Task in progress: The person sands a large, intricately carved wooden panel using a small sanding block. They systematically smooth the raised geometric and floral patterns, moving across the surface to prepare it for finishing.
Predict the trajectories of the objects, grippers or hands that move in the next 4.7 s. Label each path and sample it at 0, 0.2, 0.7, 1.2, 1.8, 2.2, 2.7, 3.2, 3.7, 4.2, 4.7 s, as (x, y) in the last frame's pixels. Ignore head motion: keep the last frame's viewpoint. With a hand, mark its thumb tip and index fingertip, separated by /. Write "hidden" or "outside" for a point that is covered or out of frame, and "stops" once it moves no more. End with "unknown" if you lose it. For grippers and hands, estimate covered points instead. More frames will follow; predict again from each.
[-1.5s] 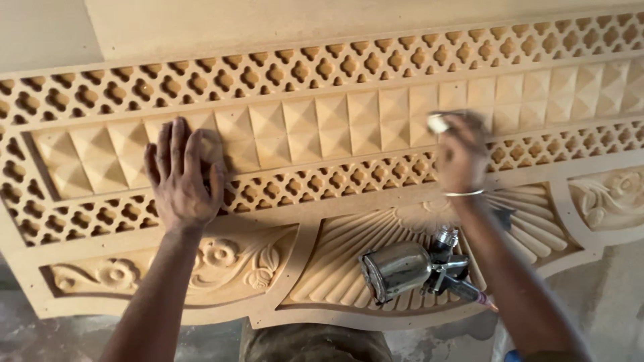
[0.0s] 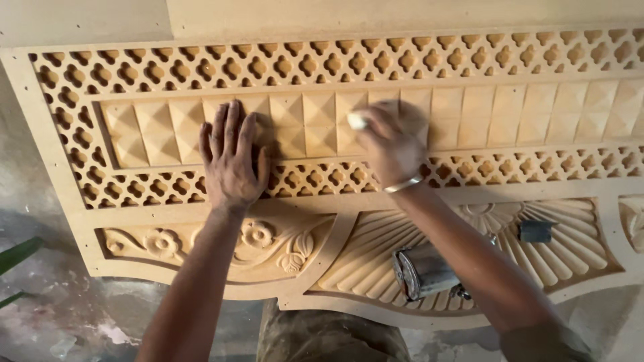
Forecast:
small grey sandpaper piece: (262, 129) (261, 130) (260, 123) (259, 125) hidden hidden hidden (96, 101) (107, 120) (118, 139) (130, 160)
left hand: (262, 147)/(247, 109) (263, 146)/(248, 107) (264, 142)/(247, 104) (263, 143)/(242, 106) (159, 141)/(138, 99) (146, 135)/(113, 95) (133, 128)/(98, 93) (129, 142)/(93, 107) (114, 149)/(74, 113) (130, 146)/(98, 111) (118, 178)/(99, 158)
right hand: (363, 123)/(362, 121) (421, 123)/(421, 130) (465, 85)/(463, 78) (441, 83)/(438, 74) (355, 91)/(352, 85) (261, 100)/(255, 91) (205, 109)/(202, 110) (159, 100)/(162, 103) (152, 101)/(153, 107) (209, 116)/(197, 103) (161, 170)/(163, 157)

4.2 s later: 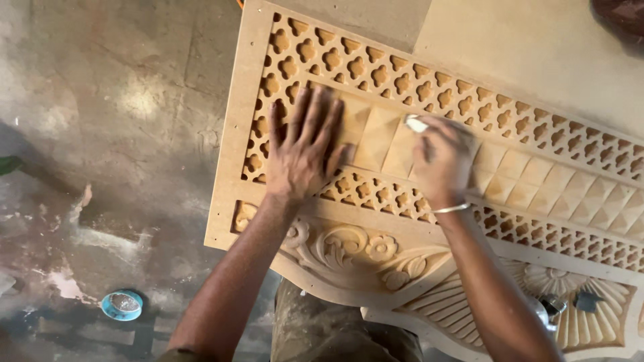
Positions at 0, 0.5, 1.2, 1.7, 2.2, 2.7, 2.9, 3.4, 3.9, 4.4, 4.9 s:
small grey sandpaper piece: (345, 133) (356, 157) (366, 120) (378, 91) (374, 114) (374, 109) (392, 133) (405, 131) (411, 103) (423, 92) (419, 124)
left hand: (336, 140)/(325, 98) (349, 173)/(341, 149) (409, 157)/(375, 103) (392, 156)/(375, 111) (395, 161)/(374, 118) (357, 161)/(372, 127) (381, 173)/(393, 140) (425, 166)/(413, 118) (421, 161)/(414, 116) (430, 163)/(415, 117) (439, 181)/(424, 133)
right hand: (423, 137)/(422, 123) (376, 175)/(376, 162) (429, 145)/(431, 132) (430, 150)/(429, 140) (431, 148)/(429, 137) (436, 144)/(435, 134) (437, 145)/(436, 133) (458, 144)/(461, 133) (460, 145)/(461, 133) (537, 125)/(557, 104) (524, 100)/(561, 78)

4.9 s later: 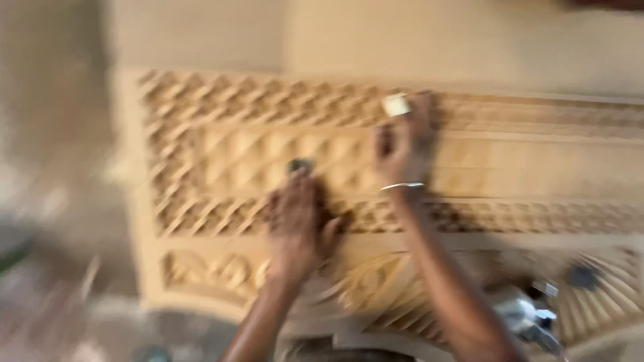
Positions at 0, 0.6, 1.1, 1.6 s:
small grey sandpaper piece: (300, 167) (301, 174) (303, 180) (305, 192)
right hand: (381, 123)/(400, 99) (372, 173)/(384, 165) (369, 173)/(382, 157) (374, 170)/(386, 163)

